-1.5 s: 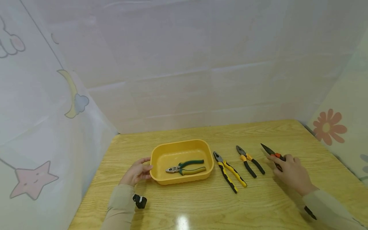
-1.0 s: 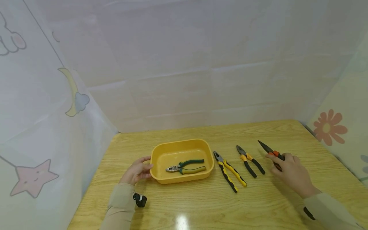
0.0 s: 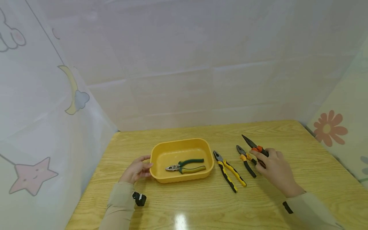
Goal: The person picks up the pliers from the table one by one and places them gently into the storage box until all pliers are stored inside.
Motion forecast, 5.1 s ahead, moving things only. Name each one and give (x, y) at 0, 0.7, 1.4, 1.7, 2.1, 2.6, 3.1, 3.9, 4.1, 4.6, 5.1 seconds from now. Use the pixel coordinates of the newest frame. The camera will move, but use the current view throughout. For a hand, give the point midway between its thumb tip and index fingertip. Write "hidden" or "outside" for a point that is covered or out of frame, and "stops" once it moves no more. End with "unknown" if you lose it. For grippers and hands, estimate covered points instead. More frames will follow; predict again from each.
red and black needle-nose pliers: (259, 149) (247, 148) (238, 146) (234, 147) (230, 147) (224, 146) (219, 146) (209, 148) (208, 149) (205, 150) (200, 151)
right hand: (259, 158) (248, 156) (239, 156) (236, 156) (232, 156) (226, 155) (221, 156) (212, 157) (211, 158) (208, 161) (203, 161)

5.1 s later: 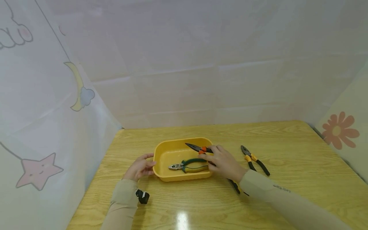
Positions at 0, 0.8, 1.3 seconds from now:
red and black needle-nose pliers: (204, 150) (195, 151) (192, 151)
right hand: (207, 160) (199, 161) (197, 160)

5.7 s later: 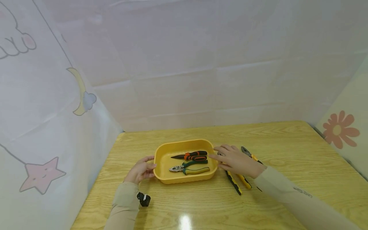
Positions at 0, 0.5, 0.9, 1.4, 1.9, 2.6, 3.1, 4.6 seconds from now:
right hand: (217, 162) (221, 162) (226, 162) (229, 163) (234, 163) (242, 163) (247, 164) (254, 171)

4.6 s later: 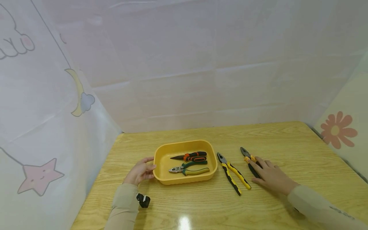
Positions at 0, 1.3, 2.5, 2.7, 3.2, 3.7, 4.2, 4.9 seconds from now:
orange and black combination pliers: (250, 159) (252, 157) (250, 152) (249, 152) (246, 150) (242, 149) (236, 149) (227, 149)
right hand: (254, 171) (255, 167) (254, 161) (252, 160) (249, 160) (245, 158) (239, 158) (231, 158)

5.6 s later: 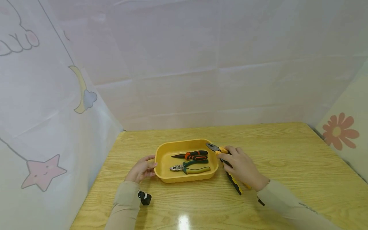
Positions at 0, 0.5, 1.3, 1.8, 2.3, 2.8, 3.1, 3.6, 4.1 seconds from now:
orange and black combination pliers: (221, 151) (217, 151) (211, 152) (207, 153) (202, 157) (198, 159) (195, 160) (191, 161) (191, 163)
right hand: (224, 160) (221, 160) (214, 162) (210, 162) (208, 166) (204, 168) (201, 168) (197, 170) (199, 172)

